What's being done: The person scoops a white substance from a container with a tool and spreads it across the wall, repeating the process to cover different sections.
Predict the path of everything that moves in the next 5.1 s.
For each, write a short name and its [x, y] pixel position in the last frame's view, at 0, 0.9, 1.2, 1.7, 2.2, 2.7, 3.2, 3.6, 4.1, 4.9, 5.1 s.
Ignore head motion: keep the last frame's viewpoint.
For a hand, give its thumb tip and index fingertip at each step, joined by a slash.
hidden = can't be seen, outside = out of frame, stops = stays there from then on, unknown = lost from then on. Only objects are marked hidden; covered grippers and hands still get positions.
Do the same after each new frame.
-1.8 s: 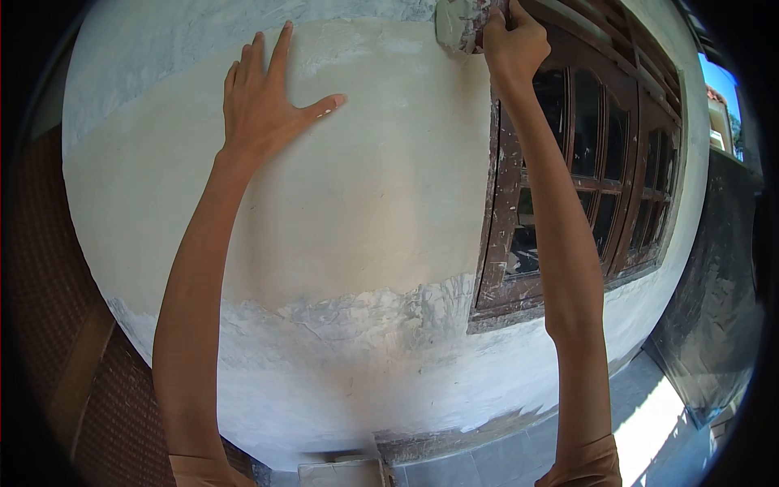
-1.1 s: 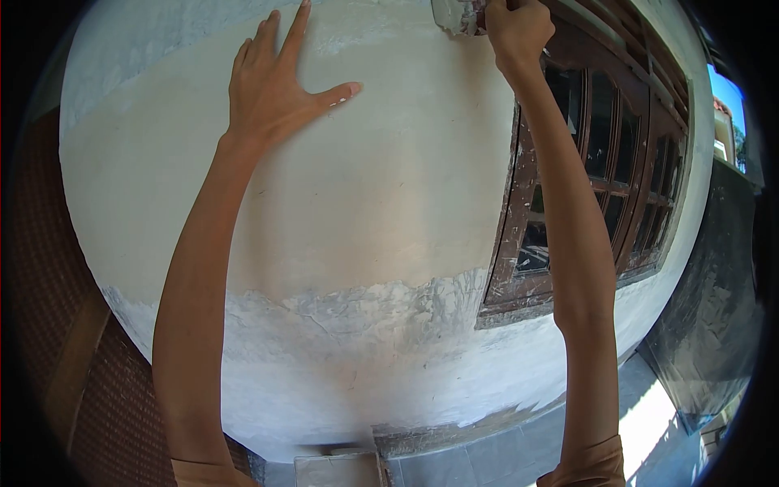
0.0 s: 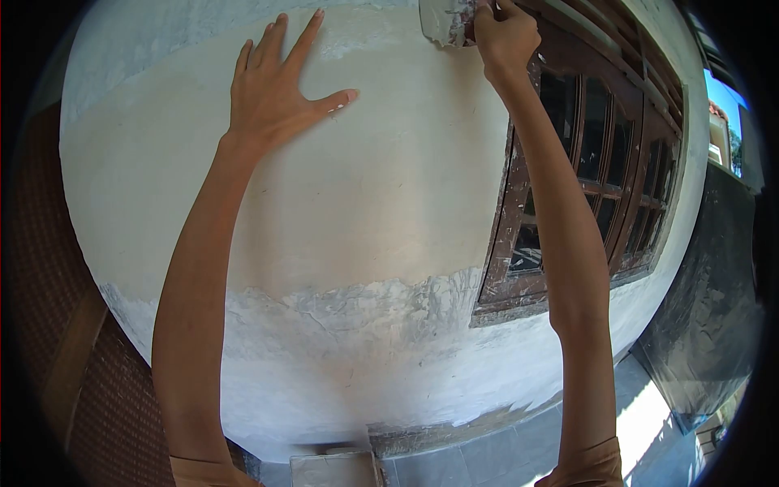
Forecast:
red plaster-covered scraper: [452, 19] [499, 45] [422, 37] [466, 47] [446, 21] [465, 26] [501, 47] [459, 47] [521, 57] [458, 34] [474, 22]
left hand: [350, 95]/[325, 14] [346, 81]/[319, 12] [341, 80]/[312, 12] stops
right hand: [485, 5]/outside [514, 34]/[523, 20] [457, 22]/[464, 9] [496, 38]/[502, 25] [478, 5]/outside [486, 16]/[497, 2] [520, 36]/[529, 23] [488, 39]/[501, 26] [549, 51]/[554, 39] [490, 30]/[498, 17] [505, 19]/[512, 9]

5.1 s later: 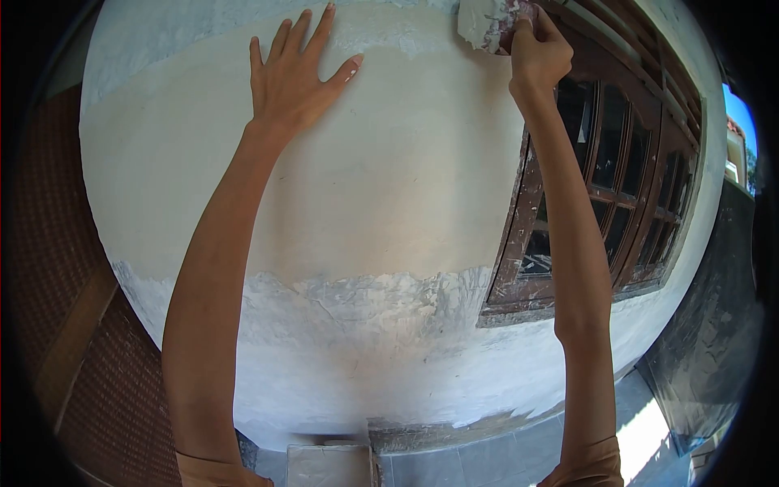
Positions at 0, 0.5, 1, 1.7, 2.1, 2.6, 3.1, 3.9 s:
red plaster-covered scraper: [492, 23] [467, 19] [457, 22] [505, 44] [482, 38] [477, 36] [487, 30] [449, 38]
left hand: [352, 63]/[321, 12] [338, 54]/[309, 6] [336, 53]/[309, 4] [352, 62]/[308, 11] [349, 61]/[307, 10] [335, 67]/[297, 16] [323, 66]/[285, 19] [342, 57]/[301, 10]
right hand: [523, 21]/[530, 11] [501, 6]/outside [490, 12]/[497, 1] [531, 37]/[538, 26] [511, 35]/[517, 23] [501, 27]/[509, 15] [505, 24]/[511, 12] [480, 29]/[484, 16]

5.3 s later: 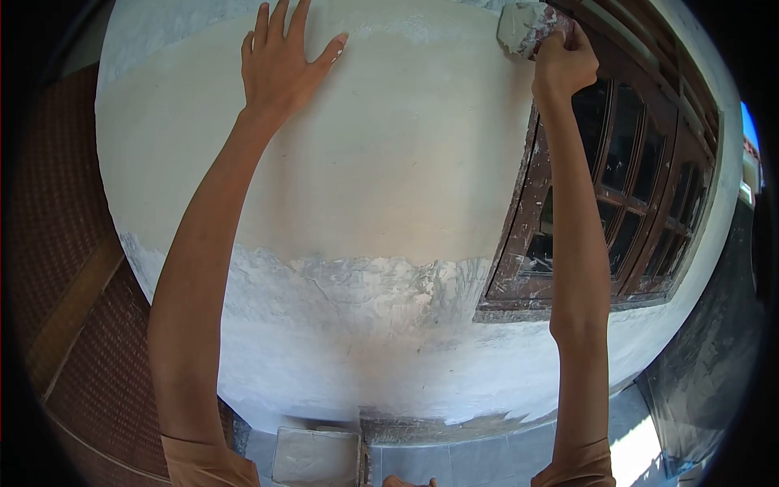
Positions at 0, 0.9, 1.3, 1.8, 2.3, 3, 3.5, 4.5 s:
red plaster-covered scraper: [531, 30] [540, 28] [537, 7] [578, 116] [349, 378] [323, 462] [306, 473] [292, 480]
left hand: [336, 43]/outside [316, 38]/outside [225, 65]/[181, 25] unknown
right hand: [553, 26]/[562, 18] [572, 31]/[585, 28] outside [658, 123]/[659, 113] [363, 388]/[400, 354] [327, 461]/[337, 457] [308, 474]/[309, 468] [297, 480]/[293, 475]

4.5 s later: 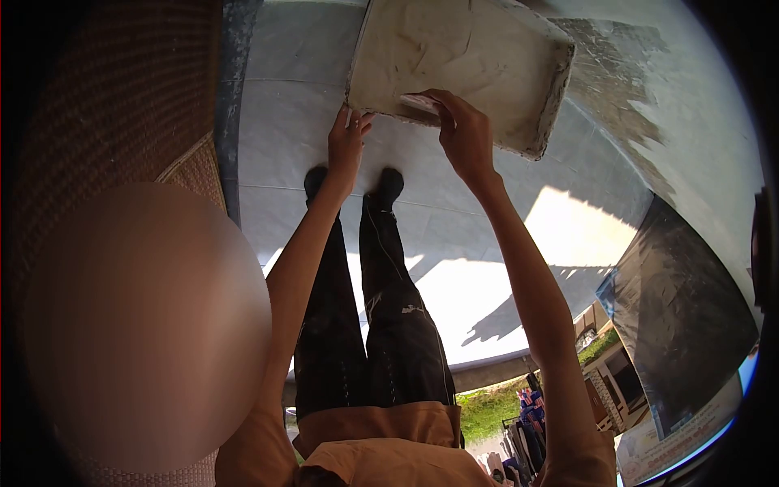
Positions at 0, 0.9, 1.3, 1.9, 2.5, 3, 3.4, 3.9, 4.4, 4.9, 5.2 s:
red plaster-covered scraper: [422, 106] [429, 84] [520, 76] hidden hidden hidden hidden hidden hidden hidden hidden
left hand: [358, 105]/[355, 101] [357, 109]/[359, 102] [360, 84]/[316, 51] unknown
right hand: [439, 106]/[430, 91] [439, 80]/[430, 59] [541, 79]/[533, 61] unknown

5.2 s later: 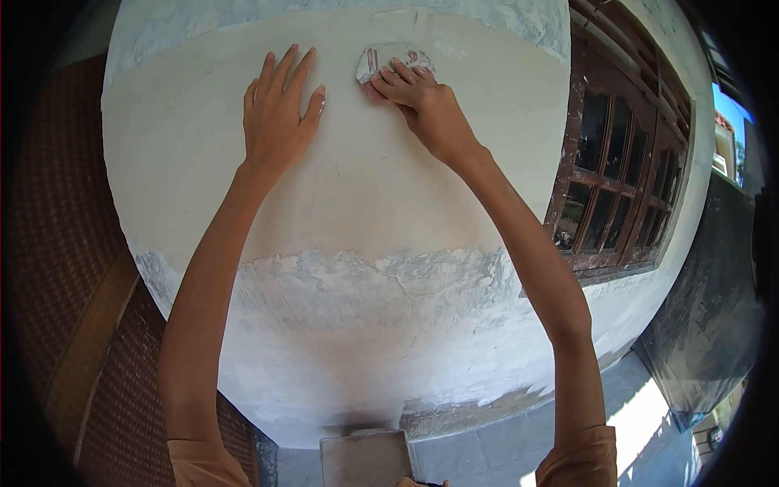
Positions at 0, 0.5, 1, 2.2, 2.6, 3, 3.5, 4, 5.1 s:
red plaster-covered scraper: [393, 71] [436, 18] [446, 13] [460, 21] [415, 12] [435, 19] [449, 18] [481, 21] [482, 21]
right hand: [401, 96]/[374, 79] [463, 5]/outside outside [486, 8]/[482, 8] outside [476, 1]/outside outside [501, 6]/outside [502, 12]/[506, 5]

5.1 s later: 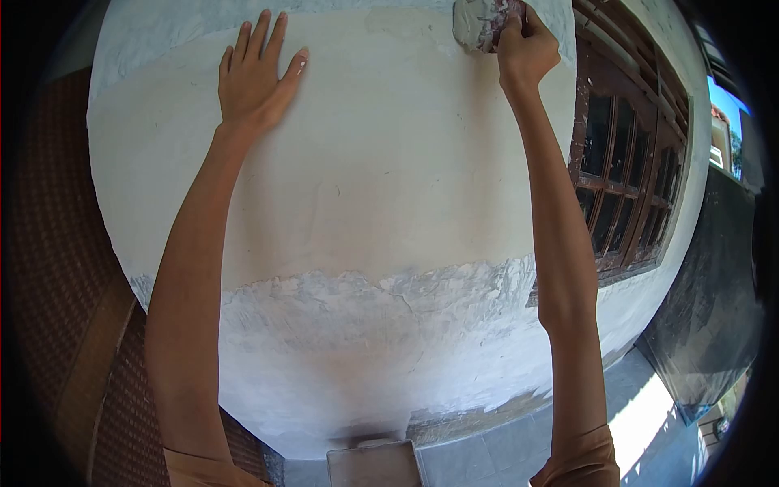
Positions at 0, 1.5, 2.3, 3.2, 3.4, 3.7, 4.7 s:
red plaster-covered scraper: [486, 24] [411, 24] [491, 36] [422, 183] [413, 293] [401, 410] outside
right hand: [508, 14]/[511, 7] [447, 8]/outside [518, 32]/[522, 25] [462, 168]/[470, 152] [442, 284]/[446, 261] [415, 405]/[421, 391] outside

